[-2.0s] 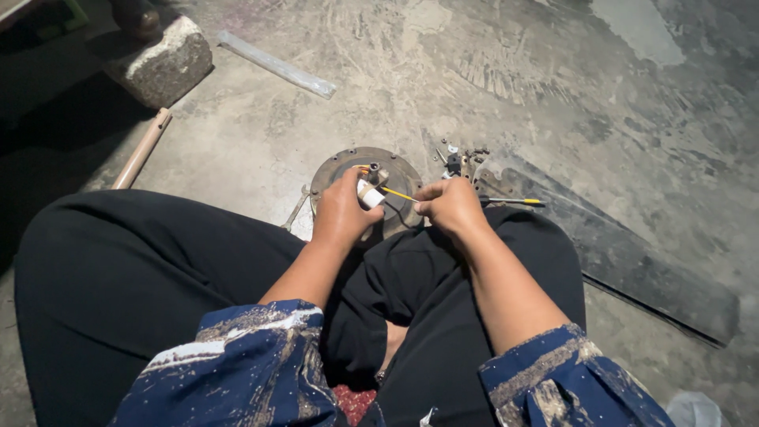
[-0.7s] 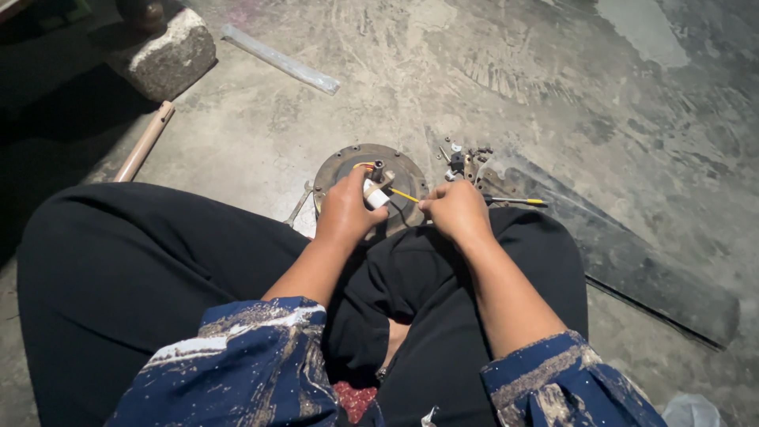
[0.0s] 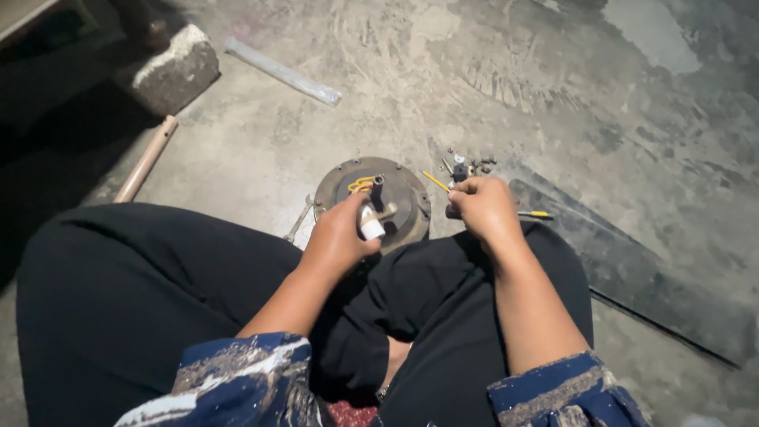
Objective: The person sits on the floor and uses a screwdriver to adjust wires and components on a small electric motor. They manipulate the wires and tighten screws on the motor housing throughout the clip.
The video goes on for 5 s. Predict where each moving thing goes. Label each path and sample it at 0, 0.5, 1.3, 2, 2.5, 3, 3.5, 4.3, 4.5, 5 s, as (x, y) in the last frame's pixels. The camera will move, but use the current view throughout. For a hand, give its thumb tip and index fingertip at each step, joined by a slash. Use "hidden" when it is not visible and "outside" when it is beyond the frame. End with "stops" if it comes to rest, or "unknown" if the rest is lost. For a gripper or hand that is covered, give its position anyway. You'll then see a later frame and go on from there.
white capacitor with metal bracket: (372, 224) (346, 225) (332, 206) (335, 191) (289, 174) (219, 138) (260, 128) (345, 138) (355, 137) (376, 150)
green and yellow screwdriver: (444, 185) (430, 155) (360, 183) (355, 177) (423, 145) (420, 150) (420, 147) (376, 165) (381, 169) (394, 122)
left hand: (377, 240)/(368, 195) (341, 249)/(349, 200) (321, 222)/(336, 184) (357, 204)/(357, 184) (307, 184)/(310, 170) (241, 140)/(239, 128) (274, 138)/(268, 125) (347, 150)/(356, 132) (352, 150)/(362, 130) (366, 159)/(377, 140)
right hand: (451, 194)/(451, 196) (437, 166)/(441, 167) (363, 208)/(358, 198) (357, 203)/(349, 190) (419, 164)/(415, 156) (416, 168)/(413, 161) (416, 166)/(413, 159) (379, 186)/(385, 178) (380, 183)/(387, 176) (383, 137)/(384, 131)

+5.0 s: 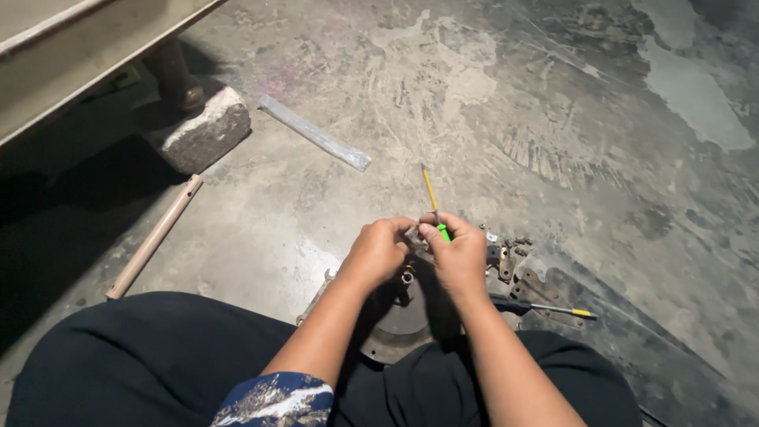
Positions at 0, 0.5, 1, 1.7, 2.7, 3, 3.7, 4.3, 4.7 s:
round metal fan motor: (401, 308) (401, 308) (401, 308) (401, 308) (401, 308) (401, 308) (401, 308) (401, 308) (403, 291)
white capacitor with metal bracket: (414, 237) (410, 236) (409, 242) (412, 242) (395, 233) (357, 225) (309, 238) stops
green and yellow screwdriver: (435, 209) (407, 213) (406, 217) (416, 214) (438, 225) (476, 237) (506, 246) (522, 282) (475, 264)
left hand: (402, 247)/(415, 225) (396, 246)/(409, 224) (395, 249)/(413, 232) (399, 250)/(417, 227) (389, 242)/(396, 222) (353, 233)/(361, 219) (308, 245)/(310, 230) (301, 252)/(284, 241) (341, 265)/(346, 284)
right hand: (422, 225)/(423, 218) (420, 234)/(420, 224) (421, 243)/(429, 239) (422, 234)/(426, 231) (421, 227)/(417, 222) (448, 220)/(442, 217) (473, 214)/(467, 212) (479, 233)/(473, 225) (454, 250)/(449, 245)

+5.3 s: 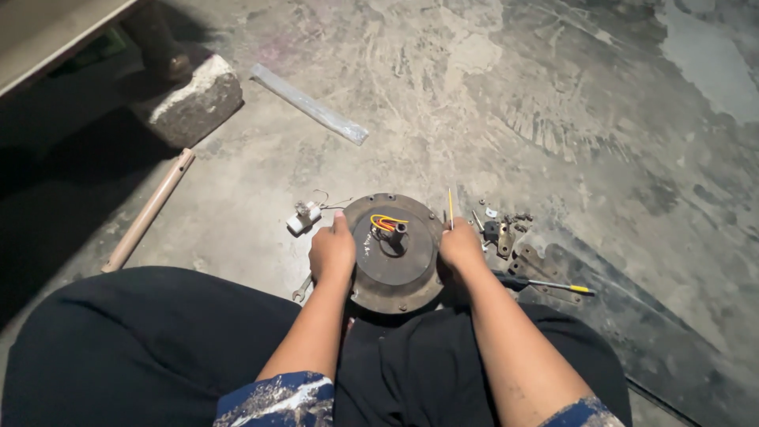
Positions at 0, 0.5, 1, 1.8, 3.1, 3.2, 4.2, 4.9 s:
green and yellow screwdriver: (452, 211) (521, 223) (436, 216) stops
black-handled screwdriver: (531, 282) (531, 282) (518, 280) (555, 206) (487, 221) (477, 226) (491, 236) (464, 219)
left hand: (340, 214)/(341, 235) (385, 209)/(366, 196) (405, 238)/(398, 214) (413, 247)/(391, 208) (414, 249)/(394, 213) (414, 248)/(393, 212) (411, 252)/(394, 219) (407, 244)/(389, 219)
right hand: (448, 232)/(447, 228) (542, 252)/(536, 238) (495, 268)/(499, 254) (561, 174)/(573, 179) (491, 215)/(496, 193) (483, 223)/(485, 201) (507, 193)/(513, 211) (474, 178)/(475, 197)

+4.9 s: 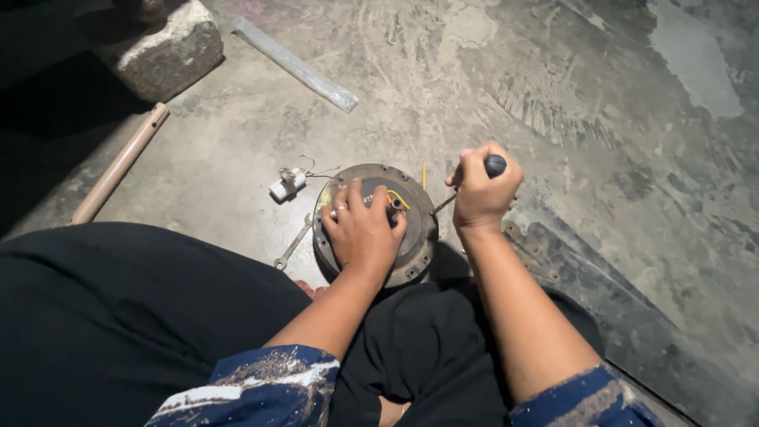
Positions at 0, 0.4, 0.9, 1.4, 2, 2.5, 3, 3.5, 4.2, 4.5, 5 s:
black-handled screwdriver: (466, 189) (471, 177) (488, 178) (486, 174) (476, 179) (478, 176) (476, 177) (480, 173) (491, 172) stops
right hand: (475, 149)/(474, 169) (473, 143)/(478, 162) (500, 138)/(503, 155) (492, 144)/(519, 143) (496, 171)/(499, 128) (501, 164)/(500, 127) (491, 162)/(492, 142) (487, 156)/(504, 126) (522, 159)/(517, 122) (513, 149)/(528, 113) (512, 151)/(518, 116)

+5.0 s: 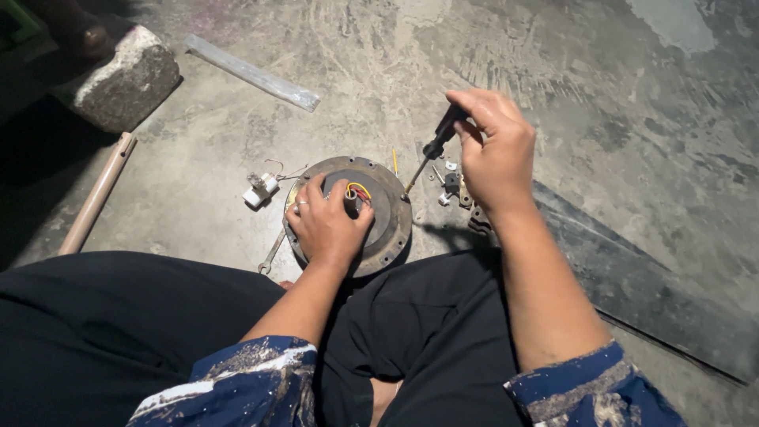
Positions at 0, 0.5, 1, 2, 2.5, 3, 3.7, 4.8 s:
round metal fan motor: (350, 217) (350, 216) (349, 217) (349, 216) (348, 215) (348, 216) (349, 216) (335, 222)
black-handled screwdriver: (434, 148) (433, 150) (430, 154) (424, 155) (423, 155) (464, 141) (477, 145) (460, 150)
left hand: (368, 210)/(346, 185) (367, 208)/(346, 184) (367, 209)/(346, 185) (367, 209)/(347, 185) (367, 209)/(346, 184) (365, 205)/(347, 186) (350, 203)/(325, 201) (332, 216)/(336, 198)
right hand: (456, 127)/(453, 93) (460, 134)/(444, 100) (444, 128)/(440, 98) (436, 145)/(425, 103) (428, 143)/(427, 103) (488, 114)/(498, 70) (497, 117)/(506, 83) (470, 120)/(489, 103)

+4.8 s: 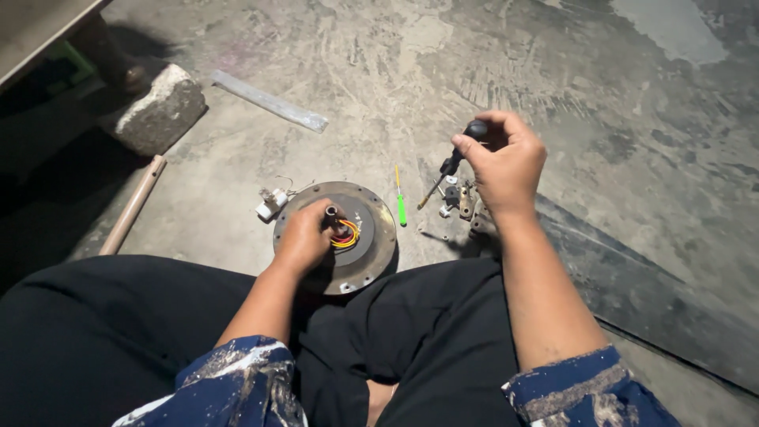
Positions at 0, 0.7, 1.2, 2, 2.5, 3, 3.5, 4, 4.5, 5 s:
black-handled screwdriver: (449, 165) (419, 198) (419, 193) (405, 192) (418, 195) (403, 190) stops
right hand: (457, 137)/(474, 120) (417, 163)/(455, 164) (422, 158)/(458, 163) (397, 160)/(431, 166) (417, 186)/(438, 154) (412, 185)/(409, 136) (409, 169)/(415, 139) (424, 165)/(418, 145) (412, 173)/(416, 145) (408, 174)/(407, 145)

